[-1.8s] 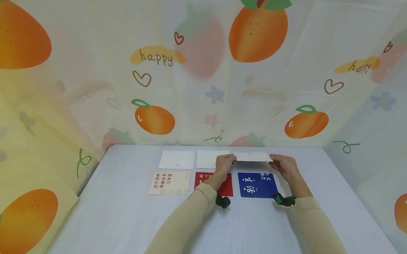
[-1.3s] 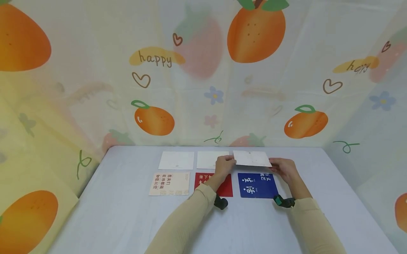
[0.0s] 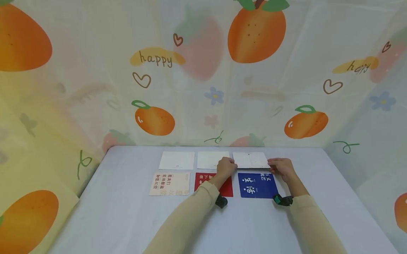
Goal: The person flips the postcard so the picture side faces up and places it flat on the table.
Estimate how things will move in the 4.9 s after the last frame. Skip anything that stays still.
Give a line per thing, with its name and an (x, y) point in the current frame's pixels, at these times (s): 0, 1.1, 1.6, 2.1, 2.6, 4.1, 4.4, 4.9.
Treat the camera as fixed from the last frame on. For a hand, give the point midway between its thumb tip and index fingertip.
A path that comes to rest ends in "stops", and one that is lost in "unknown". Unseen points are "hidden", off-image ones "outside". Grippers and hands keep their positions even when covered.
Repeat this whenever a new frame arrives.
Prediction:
left hand: (231, 165) (234, 162) (220, 164) (198, 170) (175, 174) (151, 182) stops
right hand: (264, 161) (264, 160) (254, 162) (235, 167) (212, 171) (184, 180) stops

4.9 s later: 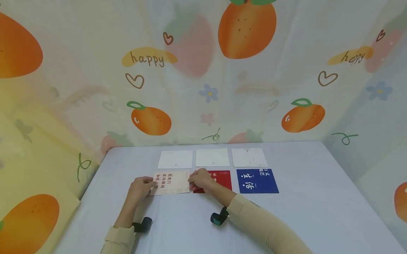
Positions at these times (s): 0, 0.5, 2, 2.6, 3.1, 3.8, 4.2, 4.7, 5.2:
cream postcard with red text: (170, 183) (171, 181) (170, 175) (170, 173) (170, 172) (170, 174) (170, 176) (171, 178) (171, 180)
left hand: (150, 181) (150, 180) (146, 173) (146, 172) (146, 172) (148, 173) (148, 174) (148, 177) (149, 181)
right hand: (184, 178) (185, 178) (186, 170) (187, 168) (188, 167) (186, 170) (187, 172) (186, 176) (186, 180)

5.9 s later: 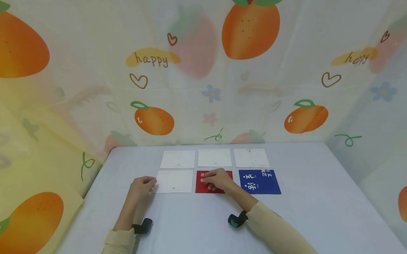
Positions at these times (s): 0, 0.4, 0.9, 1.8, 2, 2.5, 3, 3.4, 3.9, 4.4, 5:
left hand: (152, 180) (165, 177) (183, 175) (195, 180) (196, 180) (194, 179) (193, 179) (194, 179) (193, 176) (192, 174) (191, 172)
right hand: (200, 178) (215, 173) (227, 172) (229, 174) (229, 174) (229, 175) (229, 175) (229, 176) (230, 176) (230, 172) (231, 170)

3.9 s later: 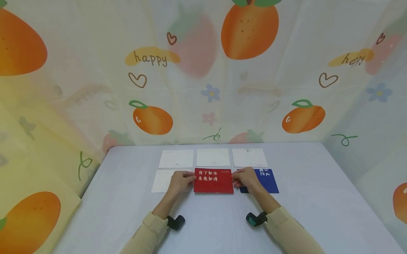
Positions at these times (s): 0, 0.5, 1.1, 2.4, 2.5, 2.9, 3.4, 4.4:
red postcard with white text: (213, 181) (213, 178) (213, 175) (215, 171) (215, 171) (215, 171) (215, 174) (214, 179)

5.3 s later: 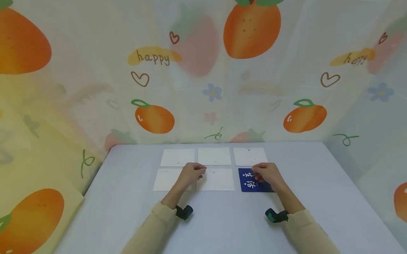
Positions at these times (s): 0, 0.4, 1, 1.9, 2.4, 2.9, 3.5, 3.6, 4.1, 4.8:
blue postcard with large white characters: (258, 179) (258, 179) (259, 180) (259, 180) (259, 178) (259, 175) (258, 171) (259, 171) (258, 168) (258, 166)
left hand: (202, 169) (226, 173) (238, 178) (239, 177) (238, 175) (237, 170) (236, 168) stops
right hand: (249, 168) (265, 169) (272, 176) (272, 177) (274, 176) (275, 172) (274, 168) (274, 168) (275, 165) (274, 163)

